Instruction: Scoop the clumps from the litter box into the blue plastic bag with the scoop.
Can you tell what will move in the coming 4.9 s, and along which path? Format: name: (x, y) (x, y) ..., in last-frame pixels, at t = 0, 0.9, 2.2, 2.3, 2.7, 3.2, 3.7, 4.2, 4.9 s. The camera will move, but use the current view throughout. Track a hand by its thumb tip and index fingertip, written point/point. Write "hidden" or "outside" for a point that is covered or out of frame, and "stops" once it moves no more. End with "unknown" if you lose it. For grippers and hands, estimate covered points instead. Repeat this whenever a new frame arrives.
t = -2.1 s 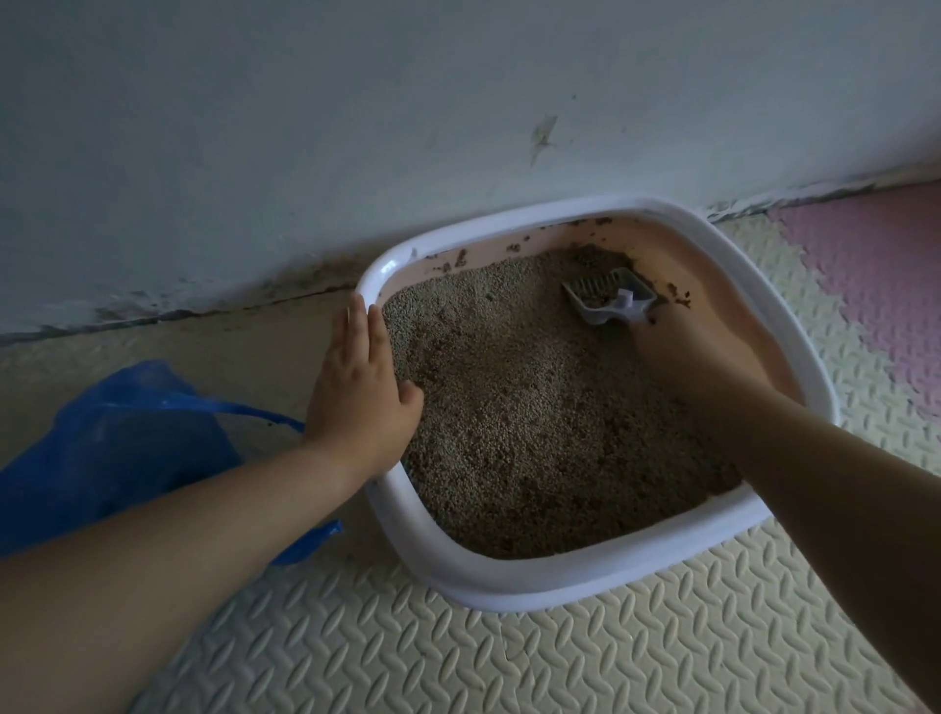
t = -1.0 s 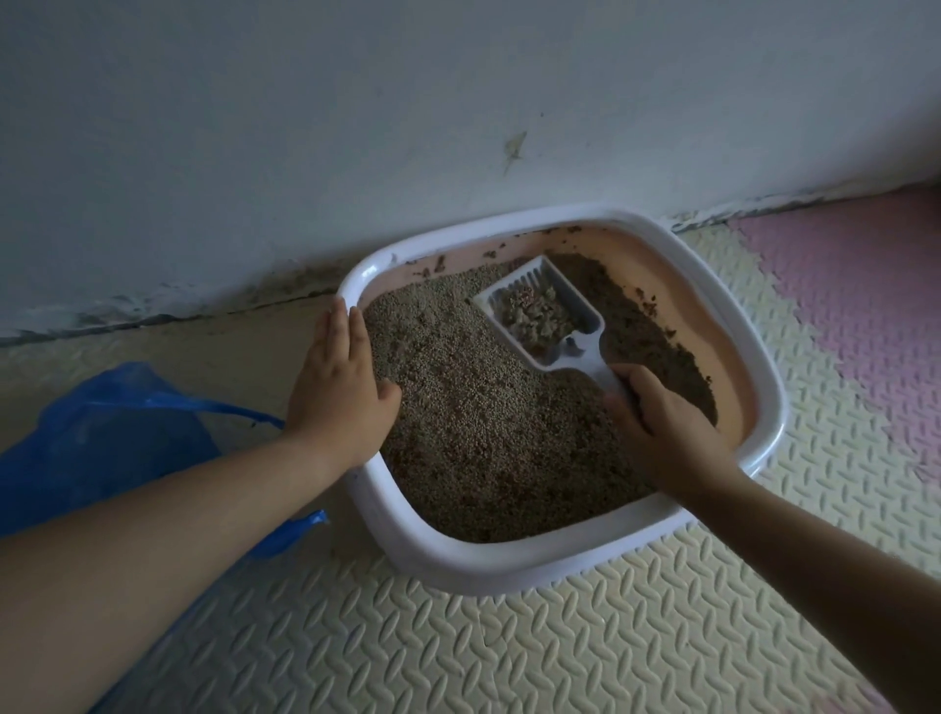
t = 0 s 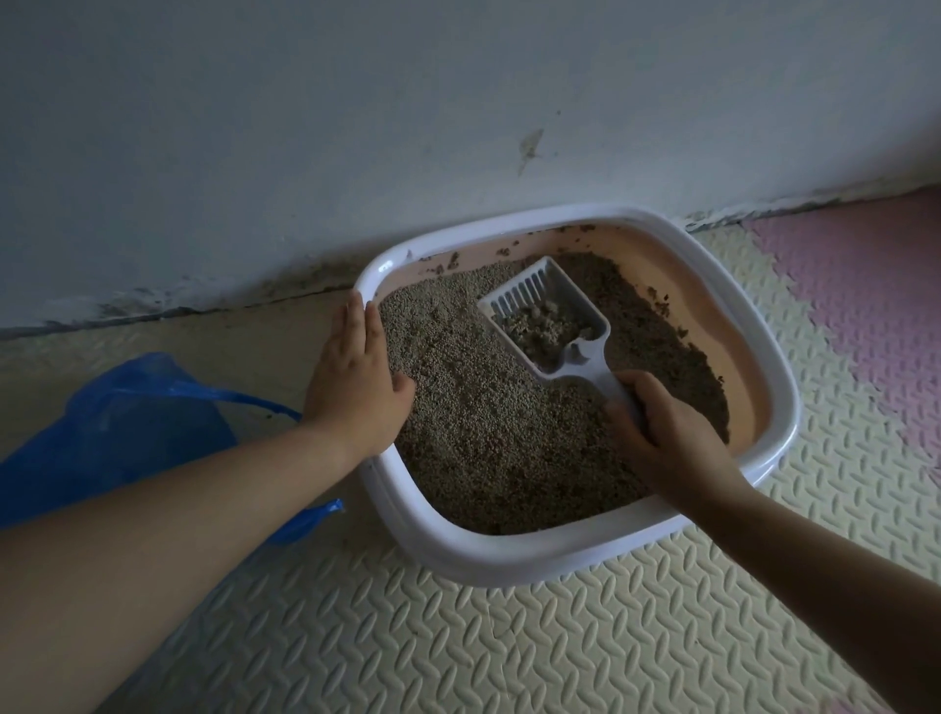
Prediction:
grey slotted litter scoop: (562, 333) (469, 343) (103, 460) (106, 485) (119, 473) (292, 407) (557, 405) (636, 357) (648, 384)
blue plastic bag: (129, 445) (129, 445) (141, 531) (145, 534) (149, 534) (158, 540) (139, 454) stops
left hand: (401, 365)/(365, 298) (353, 359)/(320, 285) (38, 522)/(35, 417) (40, 525)/(35, 417) (48, 519)/(26, 410) (153, 451)/(129, 369) (409, 372)/(382, 312) (416, 381)/(385, 315) (413, 384)/(387, 319)
right hand: (604, 409)/(601, 388) (532, 395)/(520, 381) (210, 464)/(144, 432) (217, 470)/(142, 444) (259, 451)/(197, 464) (405, 405)/(370, 397) (625, 420)/(602, 400) (705, 355)/(684, 340) (697, 352)/(674, 348)

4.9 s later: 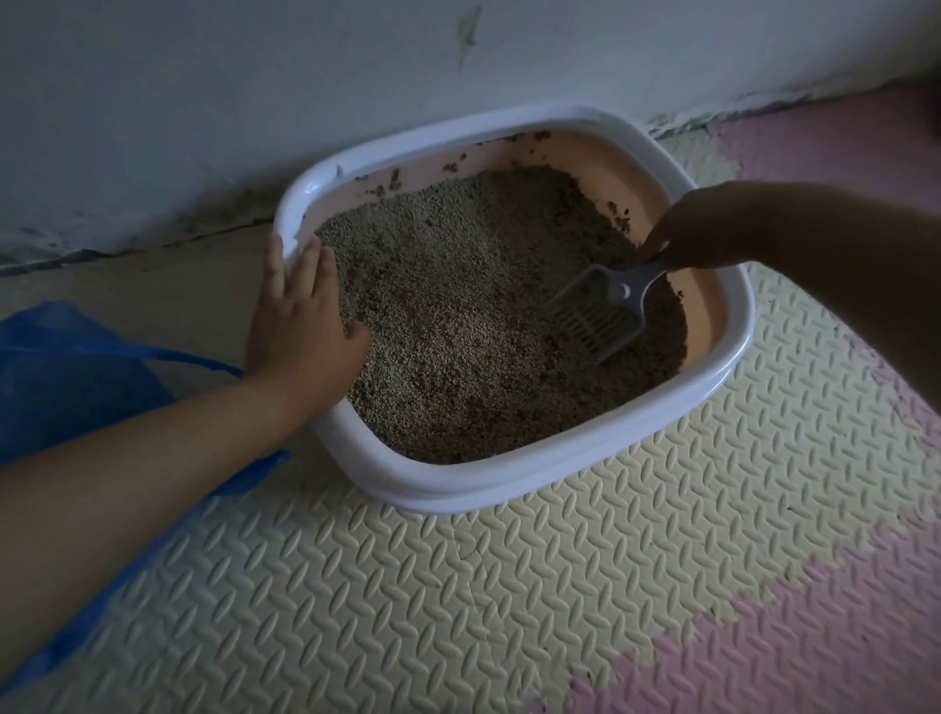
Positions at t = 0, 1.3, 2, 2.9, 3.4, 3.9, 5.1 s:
grey slotted litter scoop: (607, 303) (504, 301) (507, 300) (626, 293) (482, 306) (406, 292) (483, 250)
left hand: (356, 317)/(319, 247) (338, 295)/(311, 231) (344, 300)/(312, 234) (346, 306)/(314, 238) (341, 301)/(313, 235) (338, 297)/(307, 228) (341, 302)/(308, 228)
right hand: (656, 264)/(633, 263) (584, 343)/(557, 322) (594, 335)/(569, 307) (680, 270)/(674, 263) (514, 291)/(514, 299) (450, 312)/(463, 323) (525, 317)/(533, 315)

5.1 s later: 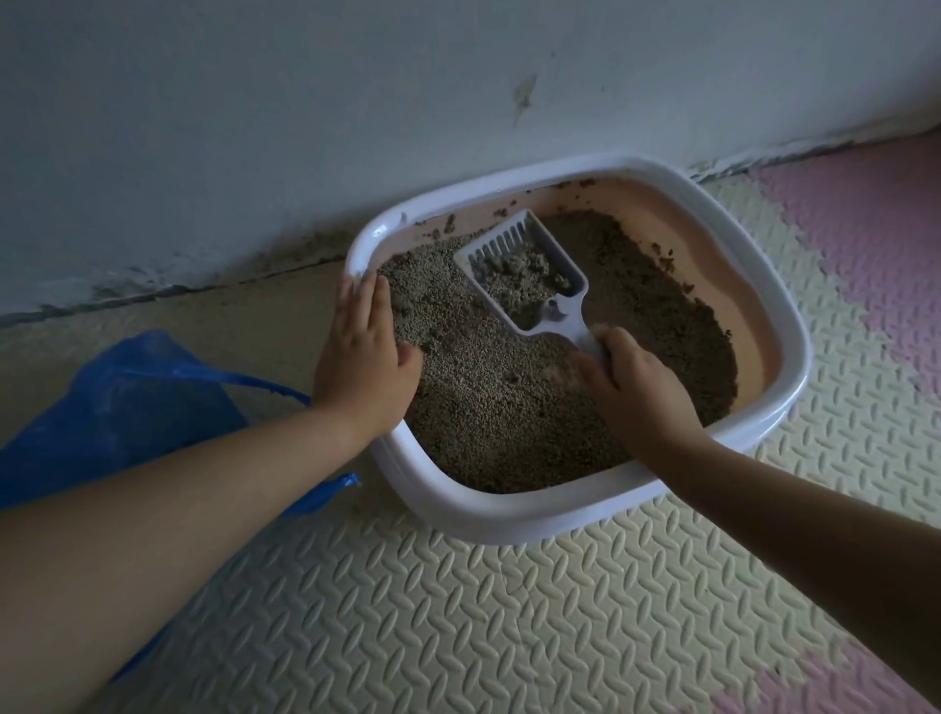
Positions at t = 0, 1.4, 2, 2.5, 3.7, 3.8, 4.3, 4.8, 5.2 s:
grey slotted litter scoop: (537, 289) (530, 307) (530, 312) (464, 303) (105, 462) (102, 450) (137, 451) (147, 460) (324, 348)
blue plastic bag: (144, 427) (144, 427) (144, 427) (144, 427) (112, 523) (114, 523) (121, 524) (131, 527) (129, 429)
left hand: (403, 335)/(377, 269) (405, 335)/(379, 269) (405, 336)/(380, 271) (344, 357)/(311, 281) (56, 493)/outside (56, 499)/(0, 384) (46, 506)/outside (70, 489)/(21, 377) (214, 405)/(170, 320)
right hand: (577, 353)/(583, 351) (570, 365)/(579, 372) (578, 365)/(585, 367) (522, 348)/(527, 325) (209, 438)/(170, 420) (226, 435)/(172, 416) (288, 428)/(211, 412) (302, 434)/(224, 427) (438, 382)/(390, 353)

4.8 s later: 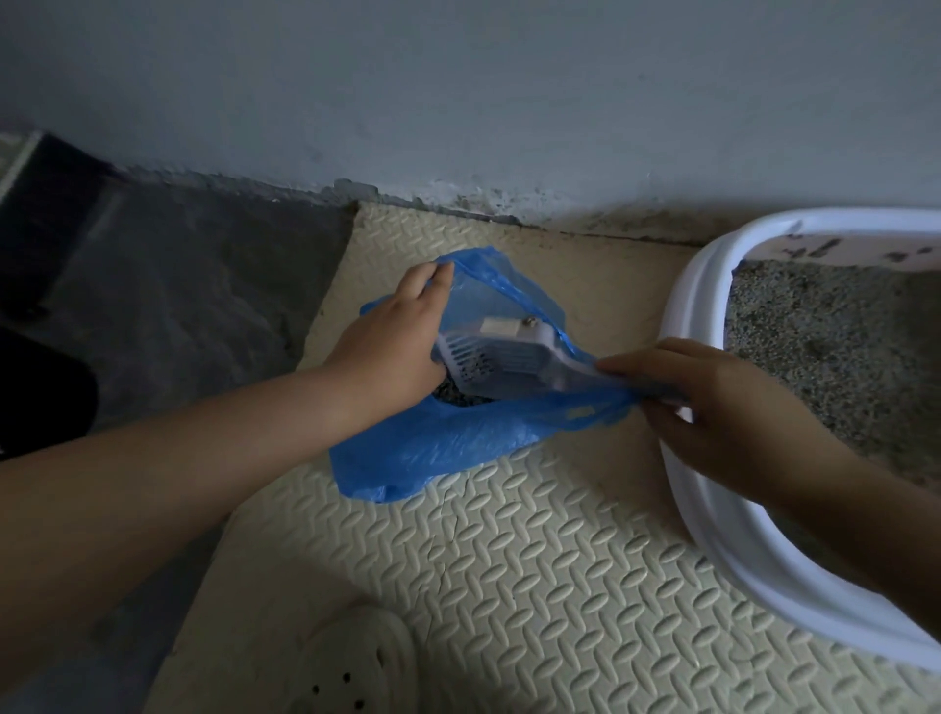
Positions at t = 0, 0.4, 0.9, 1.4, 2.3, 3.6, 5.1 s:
grey slotted litter scoop: (515, 362) (722, 336) outside (814, 342) (925, 343) (847, 390) (832, 340)
blue plastic bag: (456, 403) (486, 324) stops
left hand: (440, 355)/(449, 255) (579, 341)/(579, 253) (776, 343)/(747, 267) (749, 312)/(739, 244) (745, 318)/(741, 243) stops
right hand: (646, 403)/(593, 366) (835, 426)/(818, 375) outside (871, 367)/(852, 372) outside/(935, 414) (894, 454)/(887, 459) (854, 394)/(844, 402)

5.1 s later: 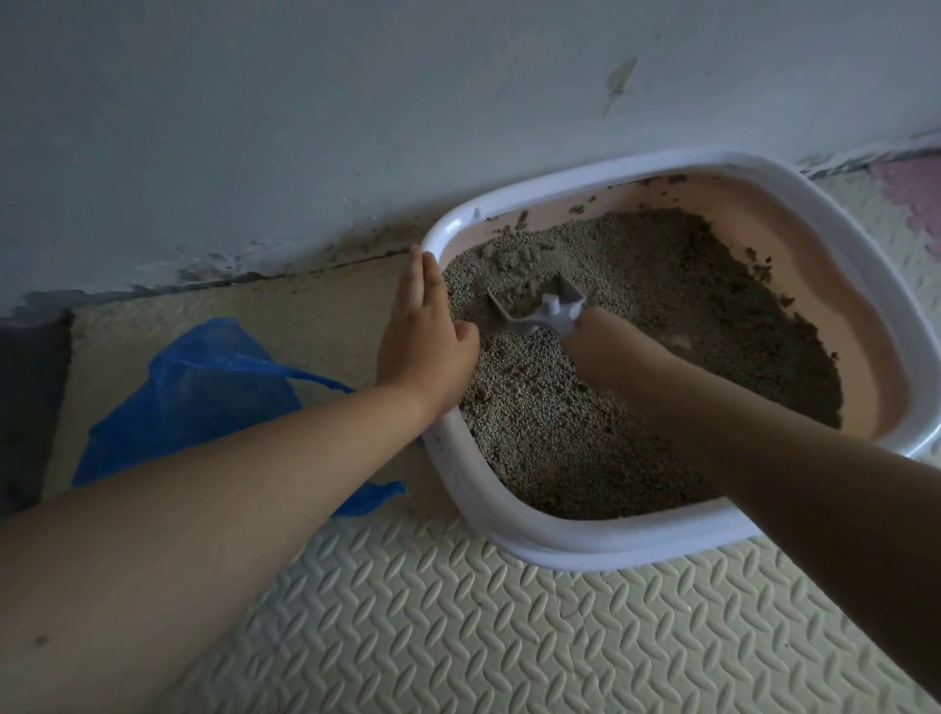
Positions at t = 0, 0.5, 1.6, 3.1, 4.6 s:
grey slotted litter scoop: (540, 302) (537, 279) (558, 283) (584, 262) (517, 280)
right hand: (570, 342)/(569, 350) (563, 331)/(561, 330) (596, 357)/(593, 332) (615, 308)/(615, 312) (537, 321)/(535, 329)

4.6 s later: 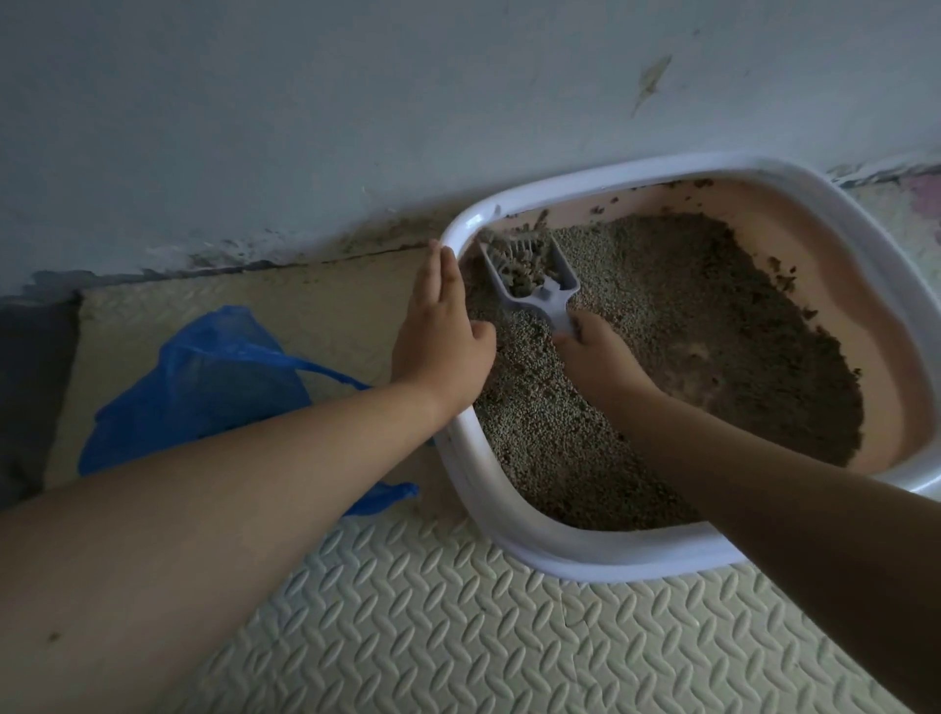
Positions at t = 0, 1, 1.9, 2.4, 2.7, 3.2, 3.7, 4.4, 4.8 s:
grey slotted litter scoop: (535, 280) (682, 280) (630, 286) (609, 297) (563, 305) (328, 396) (209, 431) (199, 416) (212, 433)
blue plastic bag: (213, 400) (213, 400) (213, 400) (213, 400) (213, 400) (203, 497) (165, 505) (167, 508) (173, 507)
left hand: (476, 311)/(444, 239) (479, 312)/(445, 242) (476, 312)/(445, 241) (478, 312)/(446, 243) (451, 318)/(424, 243) (199, 441)/(199, 394) (141, 455)/(147, 376) (130, 470)/(124, 376) (132, 460)/(115, 366)
right hand: (554, 323)/(551, 331) (733, 331)/(722, 315) (680, 363)/(677, 322) (668, 364)/(661, 329) (626, 371)/(613, 336) (417, 428)/(384, 400) (306, 435)/(268, 425) (341, 413)/(247, 382) (347, 408)/(283, 414)

